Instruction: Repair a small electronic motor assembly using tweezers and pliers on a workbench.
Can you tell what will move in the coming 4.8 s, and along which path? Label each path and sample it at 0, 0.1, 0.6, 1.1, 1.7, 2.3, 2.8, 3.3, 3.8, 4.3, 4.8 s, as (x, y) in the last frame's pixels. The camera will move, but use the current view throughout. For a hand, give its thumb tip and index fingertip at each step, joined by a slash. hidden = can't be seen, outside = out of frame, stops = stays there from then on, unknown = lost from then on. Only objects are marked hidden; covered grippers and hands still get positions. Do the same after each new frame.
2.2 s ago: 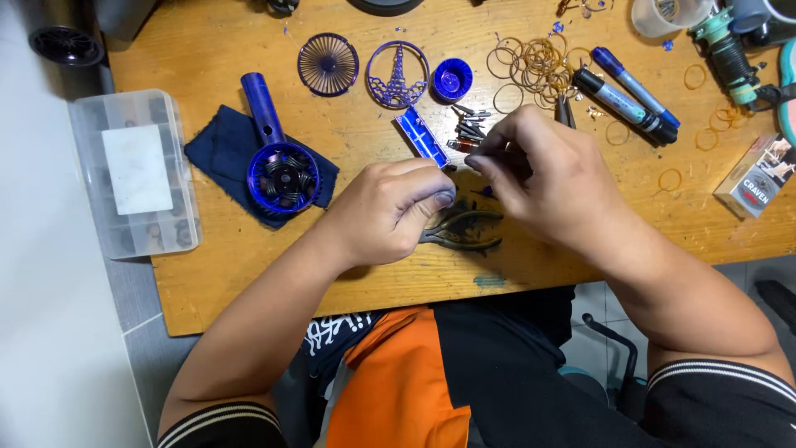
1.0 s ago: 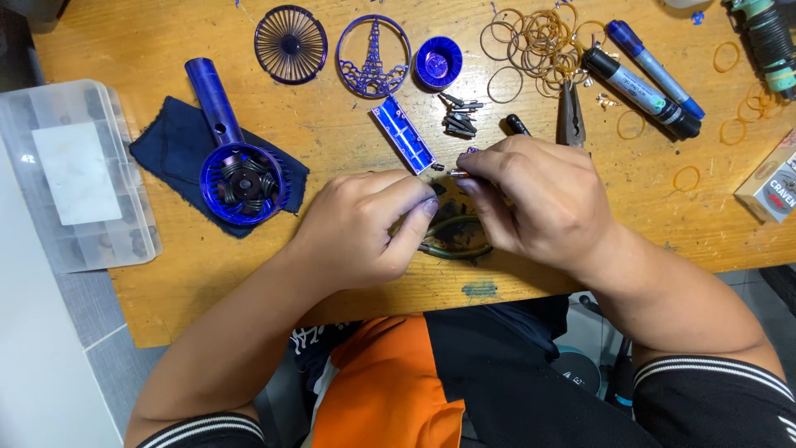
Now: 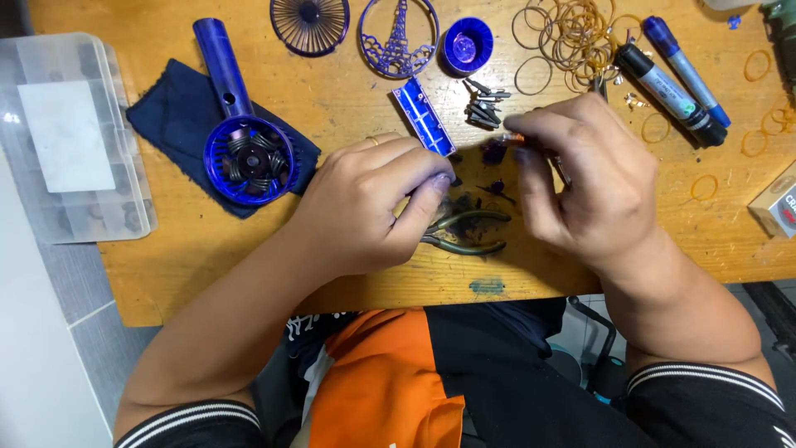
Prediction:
metal tweezers wrapped with copper wire: (532, 146) (526, 145) (524, 164) (513, 164) (496, 199) (494, 212) (451, 176) (445, 272) (403, 279) (402, 172) (400, 199)
left hand: (437, 180)/(438, 179) (438, 187)/(441, 188) (432, 182)/(448, 174) (394, 184)/(443, 133) (452, 173)/(413, 225) (424, 206)/(411, 239) (376, 206)/(379, 210) (348, 264)/(357, 272) (351, 280)/(348, 291) (331, 212)/(342, 220) (383, 238)/(411, 192)
right hand: (528, 142)/(517, 122) (523, 142)/(512, 124) (503, 162)/(500, 143) (503, 160)/(504, 139) (497, 182)/(508, 165) (479, 236)/(492, 175) (421, 236)/(407, 224) (404, 205)/(390, 206) (396, 234)/(387, 232) (434, 231)/(406, 180) (424, 173)/(415, 197)

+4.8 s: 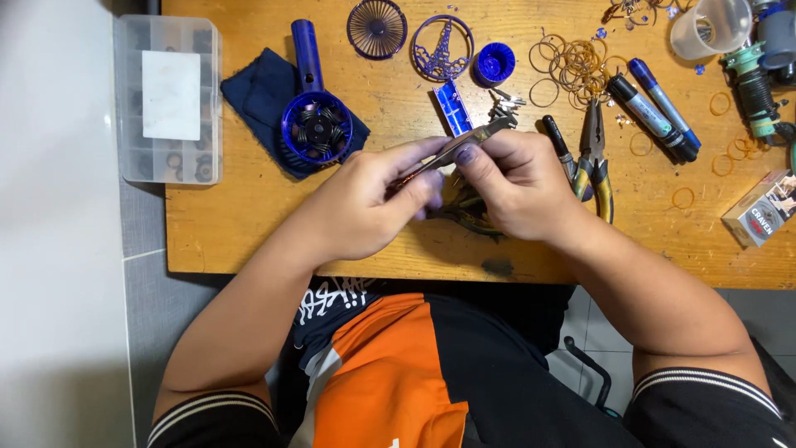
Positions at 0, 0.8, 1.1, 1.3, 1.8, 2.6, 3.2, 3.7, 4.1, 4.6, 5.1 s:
metal tweezers wrapped with copper wire: (445, 154) (426, 174) (450, 213) (466, 212) (470, 157) (472, 168) (487, 135) (485, 146) (489, 136) (483, 131) (493, 148)
left hand: (430, 182)/(453, 154) (408, 182)/(418, 177) (417, 217)/(433, 206) (428, 190)/(446, 211) (452, 159)/(466, 150) (447, 157)/(450, 204) (446, 160)/(463, 141) (451, 192)/(470, 191) (454, 172)/(474, 179) (439, 160)/(453, 132) (466, 183)/(480, 157)
right hand: (461, 146)/(450, 167) (441, 178)/(434, 172) (450, 197)/(442, 204) (456, 194)/(446, 196) (465, 167)/(463, 163) (476, 160)/(470, 168) (480, 146)/(462, 155) (499, 144)/(487, 165) (491, 143)/(471, 153) (478, 141)/(461, 164) (492, 152)/(490, 178)

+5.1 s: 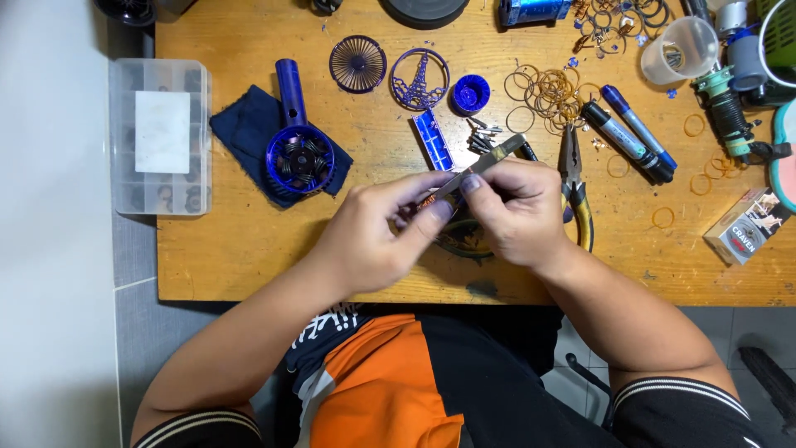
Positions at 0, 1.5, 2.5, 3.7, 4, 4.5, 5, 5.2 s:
metal tweezers wrapped with copper wire: (465, 175) (477, 163) (485, 176) (490, 267) (491, 288) (473, 219) (454, 149) (495, 262)
left hand: (440, 210)/(454, 184) (424, 195)/(437, 176) (451, 184)/(476, 161) (429, 177)/(448, 170) (457, 267)/(470, 267) (414, 205)/(432, 211) (426, 153)/(418, 156) (433, 246)/(462, 252)
right hand: (468, 177)/(467, 202) (465, 170)/(456, 190) (440, 205)/(441, 194) (614, 300)/(593, 307) (559, 86)/(577, 109) (572, 298)/(586, 279) (453, 326)/(472, 312) (590, 161)/(577, 181)

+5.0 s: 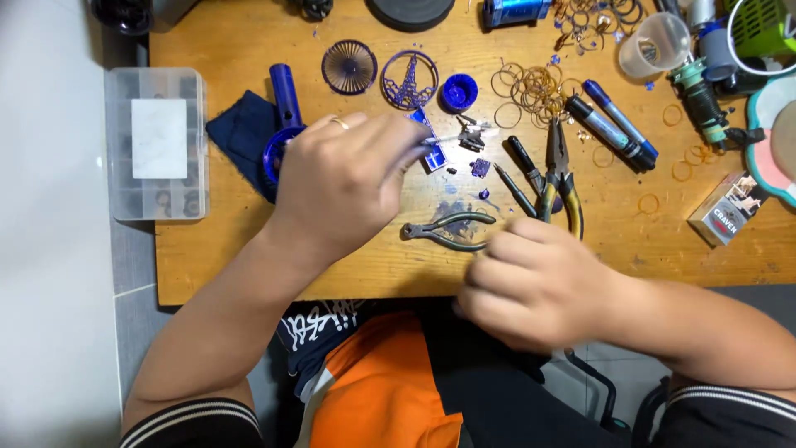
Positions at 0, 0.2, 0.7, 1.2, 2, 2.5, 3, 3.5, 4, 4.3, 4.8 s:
metal tweezers wrapped with copper wire: (448, 138) (492, 248) hidden hidden (461, 162) (489, 245) (433, 106) (433, 145) (469, 162) (416, 110) (452, 162)
left hand: (421, 143)/(414, 146) (431, 236)/(459, 240) (448, 201)/(456, 207) (427, 215)/(441, 221) (441, 176)/(446, 170) (465, 248)/(476, 247) (429, 118)/(434, 121) (425, 153)/(429, 148) (439, 177)/(452, 183) (413, 124)/(410, 130) (437, 174)/(443, 150)
right hand: (454, 308)/(472, 294) (576, 140)/(565, 161) (512, 276)/(522, 261) (524, 270)/(518, 255) (462, 203)/(472, 209) (475, 226)/(468, 244) (453, 156)/(449, 142) (475, 156)/(472, 135) (494, 162)/(476, 152) (484, 164)/(464, 152) (485, 172)/(465, 157)

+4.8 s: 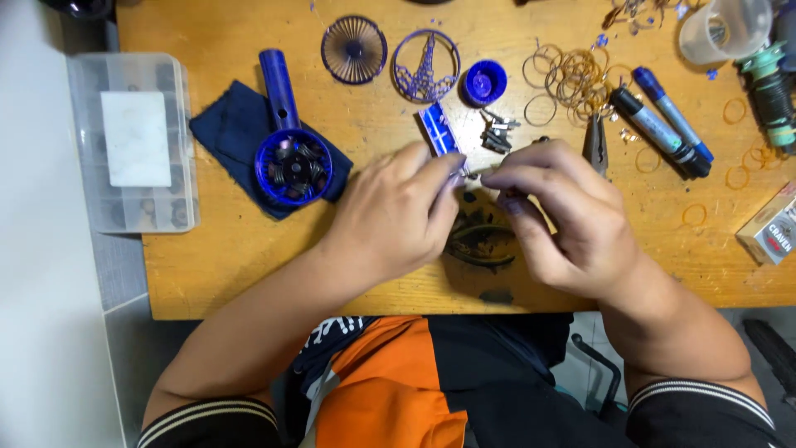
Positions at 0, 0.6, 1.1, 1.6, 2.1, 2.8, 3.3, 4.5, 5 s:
metal tweezers wrapped with copper wire: (473, 174) (507, 236) (509, 211) (507, 182) (516, 190) (527, 170) (502, 220) (467, 230) (513, 163)
small motor assembly with copper coils: (511, 176) (514, 177) (503, 176) (493, 175) (483, 174) (441, 132) (430, 127) (446, 150) (457, 165)
left hand: (454, 188)/(462, 158) (479, 239)/(498, 225) (480, 213)/(491, 194) (474, 187)/(485, 168) (464, 184)/(471, 161) (440, 149)/(443, 111) (434, 143)/(424, 114) (461, 168)/(442, 139) (465, 185)/(475, 151)
right hand: (514, 196)/(490, 178) (519, 181)/(503, 163) (496, 201)/(523, 173) (491, 196)/(479, 154) (519, 194)/(487, 185) (541, 171)/(501, 124) (528, 214)/(513, 215) (474, 235)/(481, 228) (504, 163)/(537, 169)

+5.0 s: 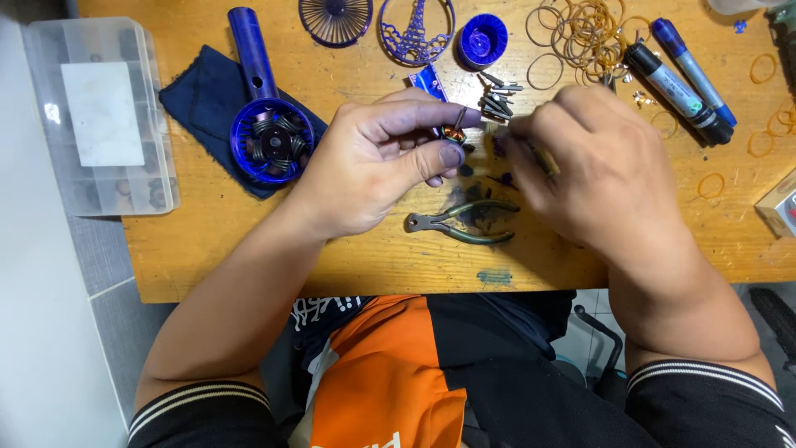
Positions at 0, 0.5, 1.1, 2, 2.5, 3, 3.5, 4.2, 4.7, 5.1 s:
metal tweezers wrapped with copper wire: (516, 132) (610, 74) (578, 148) (538, 132) (542, 127) (535, 124) (535, 137) (535, 133) (526, 141) (528, 144)
small motor assembly with copper coils: (451, 136) (464, 146) (452, 127) (451, 118) (457, 123) (464, 131) (464, 136) (473, 147) (472, 145) (473, 154)
left hand: (461, 158)/(472, 119) (470, 168)/(481, 133) (458, 145)/(469, 109) (455, 136)/(469, 100) (449, 134)/(477, 102) (456, 142)/(484, 110) (458, 145)/(482, 114) (469, 157)/(489, 133) (459, 155)/(484, 123) (466, 163)/(486, 133)
right hand: (505, 132)/(543, 138) (648, 79)/(619, 53) (578, 169)/(594, 143) (543, 147)/(550, 138) (550, 129)/(551, 129) (536, 126)/(523, 122) (502, 148)/(526, 121) (534, 131)/(525, 120) (517, 141)/(520, 125) (506, 158)/(513, 110)

